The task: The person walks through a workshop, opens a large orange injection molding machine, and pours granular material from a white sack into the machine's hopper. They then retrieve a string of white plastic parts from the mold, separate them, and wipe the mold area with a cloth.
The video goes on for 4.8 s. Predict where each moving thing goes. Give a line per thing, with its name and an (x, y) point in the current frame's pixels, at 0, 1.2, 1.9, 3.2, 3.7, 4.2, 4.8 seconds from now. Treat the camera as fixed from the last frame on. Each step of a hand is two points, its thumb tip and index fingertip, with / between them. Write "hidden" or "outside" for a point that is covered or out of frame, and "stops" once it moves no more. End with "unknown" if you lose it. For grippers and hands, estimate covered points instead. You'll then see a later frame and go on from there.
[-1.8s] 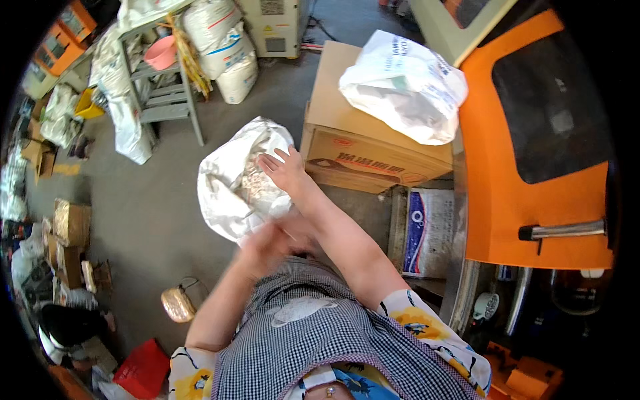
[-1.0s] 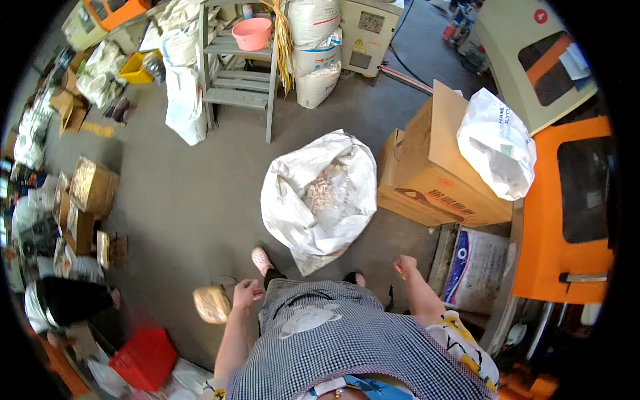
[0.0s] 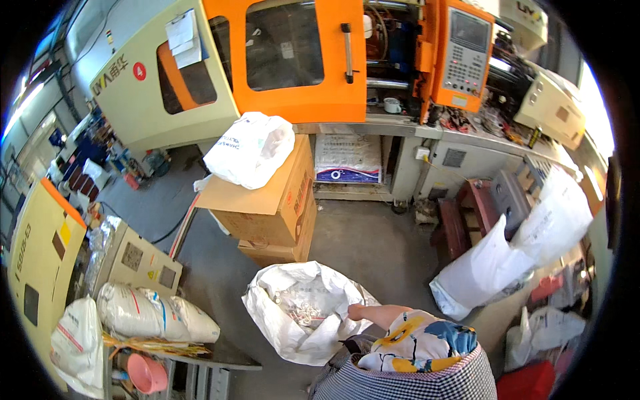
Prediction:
large white woven sack of plastic scraps: (305, 311) (282, 316) (221, 269) hidden hidden hidden hidden
left hand: outside outside (163, 286)/(163, 284) (129, 184)/(129, 186) (116, 171)/(116, 172) (119, 168)/(120, 169) (143, 133)/(144, 133)
right hand: (346, 318)/(349, 315) (314, 345)/(316, 335) (201, 249)/(202, 246) (140, 176)/(140, 175) (134, 177)/(136, 176) (145, 166)/(148, 166) (167, 155)/(169, 157)

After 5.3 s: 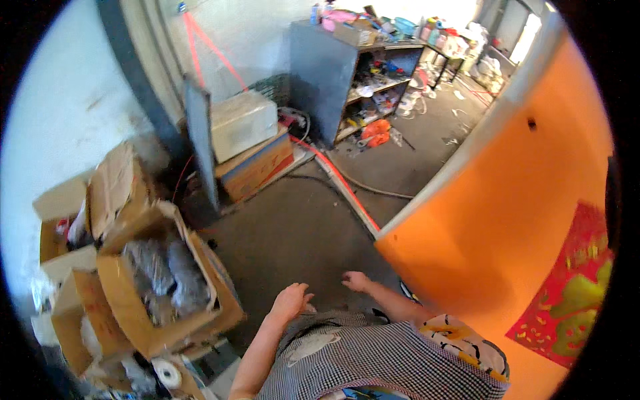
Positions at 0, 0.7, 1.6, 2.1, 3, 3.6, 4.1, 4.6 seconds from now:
left hand: (307, 295)/(303, 289) (345, 149)/(345, 148) (420, 110)/(418, 111) (447, 94)/(445, 95) (465, 75)/(465, 76) (483, 80)/(485, 82) (501, 88)/(507, 88) (504, 95)/(510, 94)
right hand: (340, 285)/(342, 278) (361, 226)/(366, 231) (431, 153)/(433, 159) (449, 145)/(450, 150) (468, 102)/(469, 106) (476, 94)/(478, 97) (469, 92)/(470, 95) (468, 96)/(468, 100)

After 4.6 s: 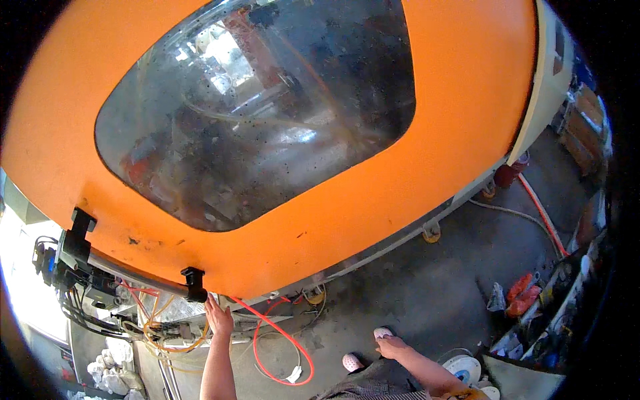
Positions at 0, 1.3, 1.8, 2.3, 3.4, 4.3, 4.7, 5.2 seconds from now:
translucent yellowish hoses: (211, 308) (207, 315) (210, 316) (208, 324) (196, 299) (223, 323) stops
left hand: (226, 309)/(208, 295) (220, 310)/(204, 295) (207, 305)/(199, 298) (194, 292)/(186, 286) (190, 286)/(183, 287) (208, 286)/(205, 285) (209, 292)/(206, 292) (202, 290)/(199, 290)
right hand: (377, 350)/(379, 343) (374, 354)/(378, 347) (383, 352)/(386, 344) (375, 353)/(379, 347) (393, 349)/(395, 342) (388, 356)/(392, 350) stops

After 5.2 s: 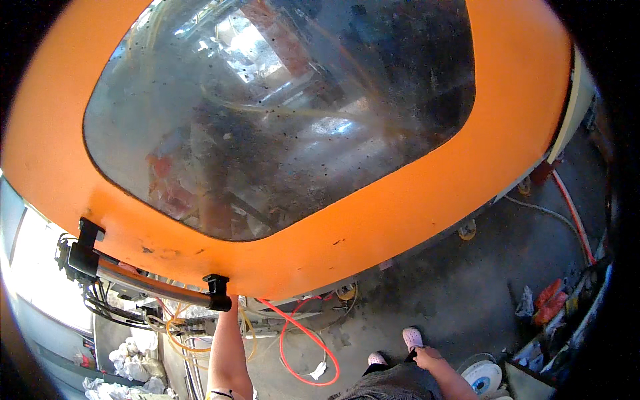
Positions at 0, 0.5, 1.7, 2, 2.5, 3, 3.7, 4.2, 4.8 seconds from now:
translucent yellowish hoses: (247, 325) (246, 322) (245, 320) (246, 320) (248, 319) (247, 317) (239, 293) (223, 282) (243, 315)
left hand: (229, 287)/(225, 287) (227, 287)/(223, 287) (225, 287)/(221, 286) (226, 286)/(222, 285) (233, 290)/(228, 289) (233, 290)/(230, 291) (235, 290)/(234, 293) (235, 293)/(235, 294) (222, 280)/(221, 275)

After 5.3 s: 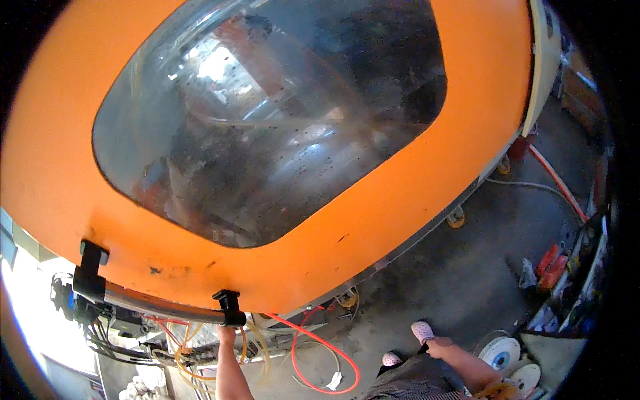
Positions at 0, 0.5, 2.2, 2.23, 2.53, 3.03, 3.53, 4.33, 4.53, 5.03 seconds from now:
translucent yellowish hoses: (248, 338) (237, 313) (238, 315) (234, 314) (235, 313) (246, 321) (250, 335) (249, 337) (248, 330) (246, 324)
left hand: (228, 320)/(226, 317) (222, 308)/(221, 308) (232, 311)/(231, 311) (230, 310)/(230, 311) (231, 308)/(230, 308) (228, 306)/(224, 302) stops
right hand: (425, 353)/(429, 346) (437, 347)/(438, 339) (436, 341)/(437, 333) (436, 342)/(437, 334) (434, 346)/(436, 339) (436, 348)/(438, 341) (432, 351)/(435, 345) (433, 350)/(437, 344) (438, 345)/(440, 337) (439, 349)/(441, 341)

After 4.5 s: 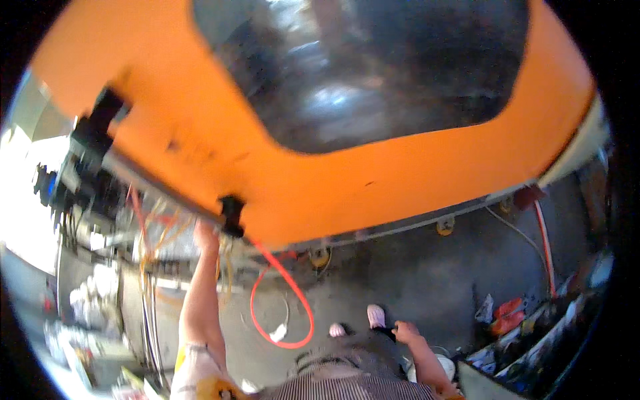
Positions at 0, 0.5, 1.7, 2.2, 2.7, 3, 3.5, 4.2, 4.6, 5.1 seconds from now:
translucent yellowish hoses: (225, 252) (225, 245) (227, 261) (229, 258) (228, 246) (227, 244) (220, 219) hidden hidden hidden
left hand: (215, 223)/(212, 219) (216, 220)/(211, 216) (221, 229)/(213, 219) (220, 233)/(214, 225) (218, 231)/(219, 223) (220, 227)/(220, 226) (225, 231)/(223, 229) (251, 239)/(250, 227) (396, 271)/(400, 263) (489, 234)/(491, 230)
right hand: (393, 333)/(397, 327) (392, 337)/(396, 331) (389, 339)/(393, 336) (389, 341)/(393, 338) (390, 331)/(395, 327) (393, 337)/(397, 333) (398, 345)/(401, 339) (438, 346)/(440, 343) unknown

